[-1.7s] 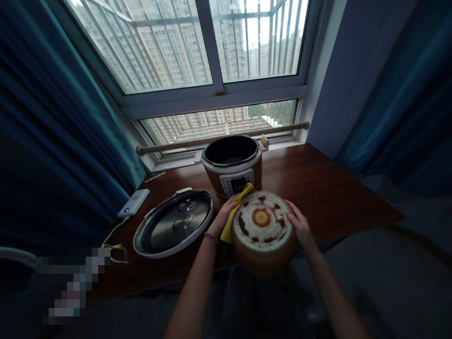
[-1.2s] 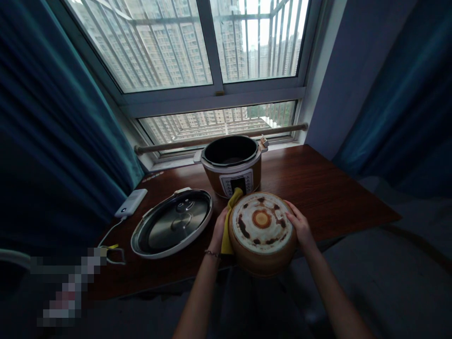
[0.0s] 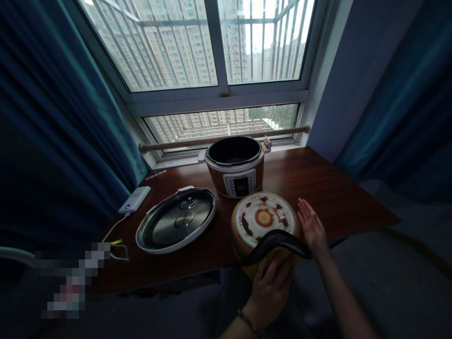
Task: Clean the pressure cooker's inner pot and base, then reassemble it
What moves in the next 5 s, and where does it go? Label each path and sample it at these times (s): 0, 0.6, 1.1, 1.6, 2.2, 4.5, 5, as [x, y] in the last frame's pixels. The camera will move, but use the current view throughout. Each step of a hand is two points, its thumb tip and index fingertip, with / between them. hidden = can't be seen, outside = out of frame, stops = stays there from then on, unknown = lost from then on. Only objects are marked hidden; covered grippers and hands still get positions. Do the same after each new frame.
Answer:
metal inner pot: [265, 226] [265, 223] [267, 229] [259, 228] [255, 225] [263, 228] [262, 228]
yellow cleaning cloth: [274, 252] [274, 261] [288, 266] [289, 234] [274, 224] hidden [272, 279]
left hand: [288, 279]/[296, 267] [243, 236]/[229, 220] [243, 233]/[234, 219] [241, 233]/[232, 218] stops
right hand: [314, 215]/[305, 204] [268, 270]/[279, 248] [293, 263]/[299, 246] [287, 230]/[282, 215] [262, 233]/[258, 223] unknown

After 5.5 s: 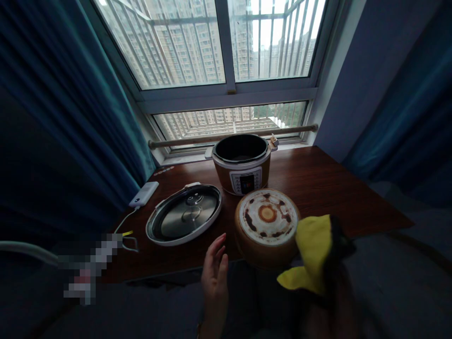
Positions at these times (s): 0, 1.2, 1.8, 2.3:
yellow cleaning cloth: hidden [238, 233] [249, 203] [241, 214]
left hand: [223, 253]/[220, 238] [235, 228]/[234, 219] [258, 191]/[260, 189] [239, 204]/[241, 197]

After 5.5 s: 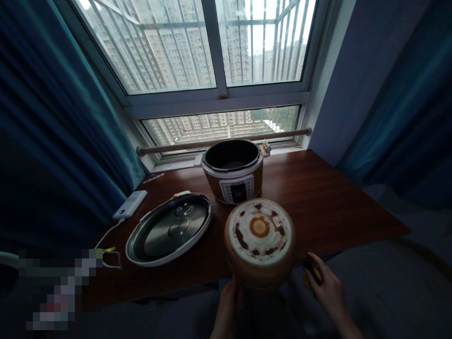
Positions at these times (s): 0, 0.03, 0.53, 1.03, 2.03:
metal inner pot: [260, 243] [260, 243] [260, 252] [262, 246] [325, 204]
yellow cleaning cloth: [311, 273] [309, 271] hidden hidden [365, 205]
left hand: [238, 273]/[240, 292] [237, 274]/[240, 293] [227, 291]/[235, 303] [220, 261]/[224, 251] [300, 209]/[296, 220]
right hand: [308, 270]/[309, 255] [306, 270]/[306, 254] [298, 263]/[291, 252] [297, 252]/[291, 242] [334, 178]/[338, 177]

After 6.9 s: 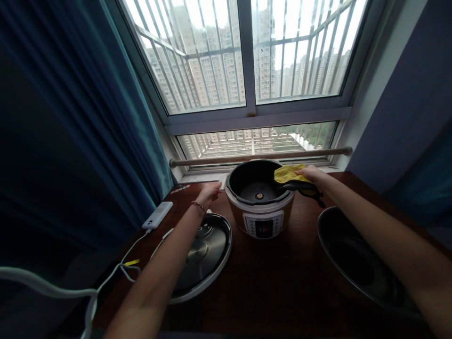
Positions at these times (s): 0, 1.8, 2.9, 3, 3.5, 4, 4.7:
yellow cleaning cloth: [295, 179] outside [324, 271] [292, 269] [277, 268] [301, 247] [286, 193]
pressure cooker base: [260, 198] [268, 229] stops
left hand: [222, 183]/[223, 188] [263, 260]/[253, 236] [254, 257]/[253, 236] stops
right hand: [295, 174]/[294, 175] outside [280, 250]/[277, 241] [280, 250]/[277, 241] [278, 247]/[277, 248] [303, 224]/[293, 224] [284, 182]/[278, 179]

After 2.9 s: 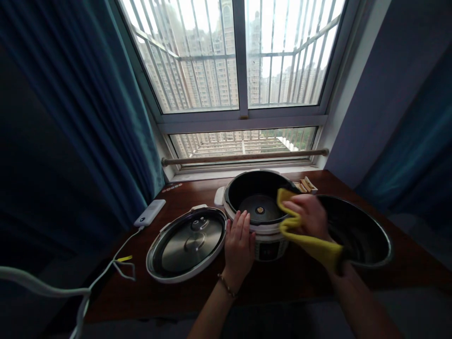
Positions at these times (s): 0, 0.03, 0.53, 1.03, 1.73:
yellow cleaning cloth: [305, 231] [282, 234] [270, 238] [289, 222] [276, 184]
right hand: [273, 221]/[270, 215] [273, 221]/[270, 215] [271, 222]/[270, 224] [290, 204]/[282, 206] [274, 175]/[268, 173]

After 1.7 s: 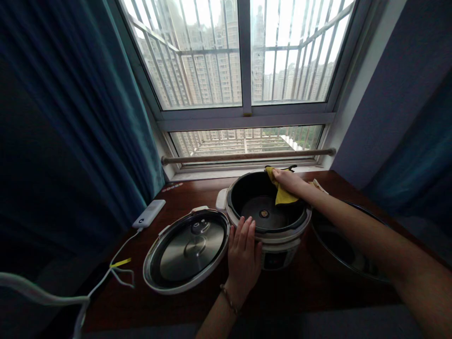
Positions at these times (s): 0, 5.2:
yellow cleaning cloth: [282, 186] [265, 223]
right hand: [280, 176]/[274, 175] [276, 226]/[274, 228]

